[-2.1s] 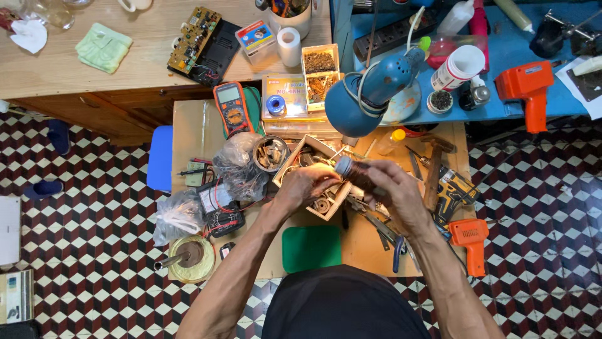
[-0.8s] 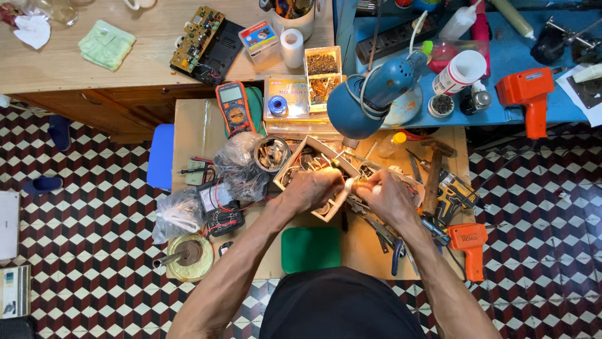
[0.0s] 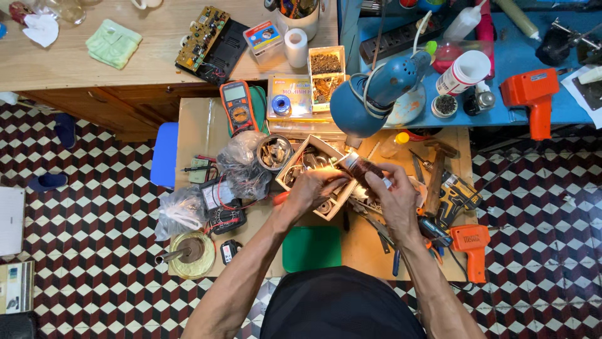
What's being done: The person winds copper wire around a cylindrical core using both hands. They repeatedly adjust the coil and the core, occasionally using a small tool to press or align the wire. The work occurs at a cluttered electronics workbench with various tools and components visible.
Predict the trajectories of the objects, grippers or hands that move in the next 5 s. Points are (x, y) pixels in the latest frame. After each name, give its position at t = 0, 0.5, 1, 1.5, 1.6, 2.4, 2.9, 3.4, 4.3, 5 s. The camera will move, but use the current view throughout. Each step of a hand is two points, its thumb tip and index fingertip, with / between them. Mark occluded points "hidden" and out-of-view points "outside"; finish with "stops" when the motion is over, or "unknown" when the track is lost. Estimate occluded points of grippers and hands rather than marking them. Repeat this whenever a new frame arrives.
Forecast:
white cylindrical core wound with copper wire: (362, 170) (358, 179) (348, 185) (381, 183) (381, 183) (410, 188) (385, 163) (382, 163) (365, 172) (371, 171)
screwdriver with red-orange handle: (282, 198) (282, 198) (286, 220) (288, 230) (287, 234) (294, 220) stops
left hand: (347, 183)/(350, 177) (331, 191)/(331, 184) (341, 204)/(326, 174) (311, 177)/(313, 167) (312, 174)/(315, 160) (353, 178)/(358, 178) (352, 171)/(354, 174) (339, 179)/(339, 179) (345, 181)/(349, 180) (340, 184)/(342, 184)
right hand: (369, 177)/(375, 168) (369, 187)/(367, 178) (365, 189)/(361, 182) (399, 192)/(388, 178) (405, 189)/(393, 179) (439, 184)/(416, 173) (381, 165)/(397, 157) (399, 163)/(392, 158) (366, 174)/(374, 169) (381, 172)/(379, 170)

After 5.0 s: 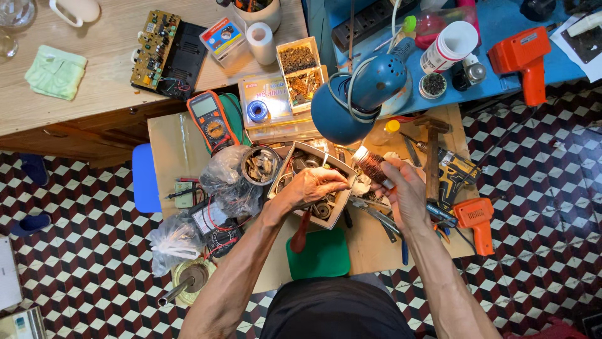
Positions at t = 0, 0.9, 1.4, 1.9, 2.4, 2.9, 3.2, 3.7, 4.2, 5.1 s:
white cylindrical core wound with copper wire: (373, 167) (351, 194) (351, 181) (344, 189) (354, 178) (362, 178) (417, 190) (496, 237) (571, 215) (473, 225)
screwdriver with red-orange handle: (300, 233) (300, 233) (298, 216) (297, 203) (308, 195) (308, 193) (308, 193) (312, 194) (288, 214) (288, 214)
small bobbin of copper wire: hidden hidden (318, 177) (310, 183) (320, 176) (314, 181) (318, 196) stops
left hand: (342, 186)/(345, 183) (340, 186)/(343, 176) (325, 204)/(305, 173) (308, 201)/(299, 185) (325, 191)/(305, 165) (323, 204)/(301, 166) (321, 207)/(299, 174) (342, 203)/(308, 170) (469, 233)/(433, 220) (400, 212)/(398, 203)
right hand: (385, 167)/(382, 163) (344, 201)/(360, 186) (349, 186)/(360, 182) (343, 202)/(357, 190) (354, 191)/(367, 182) (366, 198)/(384, 181) (425, 223)/(449, 200) (531, 278)/(534, 237) outside (514, 212)/(465, 200)

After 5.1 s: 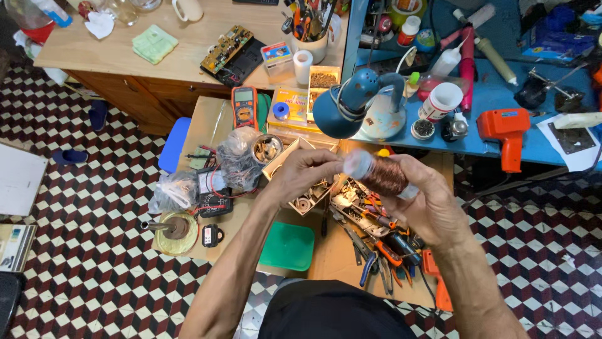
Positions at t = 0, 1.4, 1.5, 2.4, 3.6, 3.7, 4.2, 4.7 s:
white cylindrical core wound with copper wire: (380, 175) (336, 197) (335, 195) (317, 180) (288, 201) (267, 168) (270, 173) (276, 194)
left hand: (344, 166)/(348, 168) (325, 188)/(323, 184) (326, 188)/(323, 185) (312, 185)/(314, 179) (285, 215)/(293, 191) (264, 181)/(266, 164) (275, 183)/(267, 170) (281, 196)/(273, 187)
right hand: (401, 164)/(382, 162) (337, 199)/(344, 190) (333, 201)/(341, 187) (312, 198)/(327, 189) (301, 151)/(302, 162) (302, 172)/(306, 184) (299, 182)/(298, 185) (294, 182)/(296, 186)

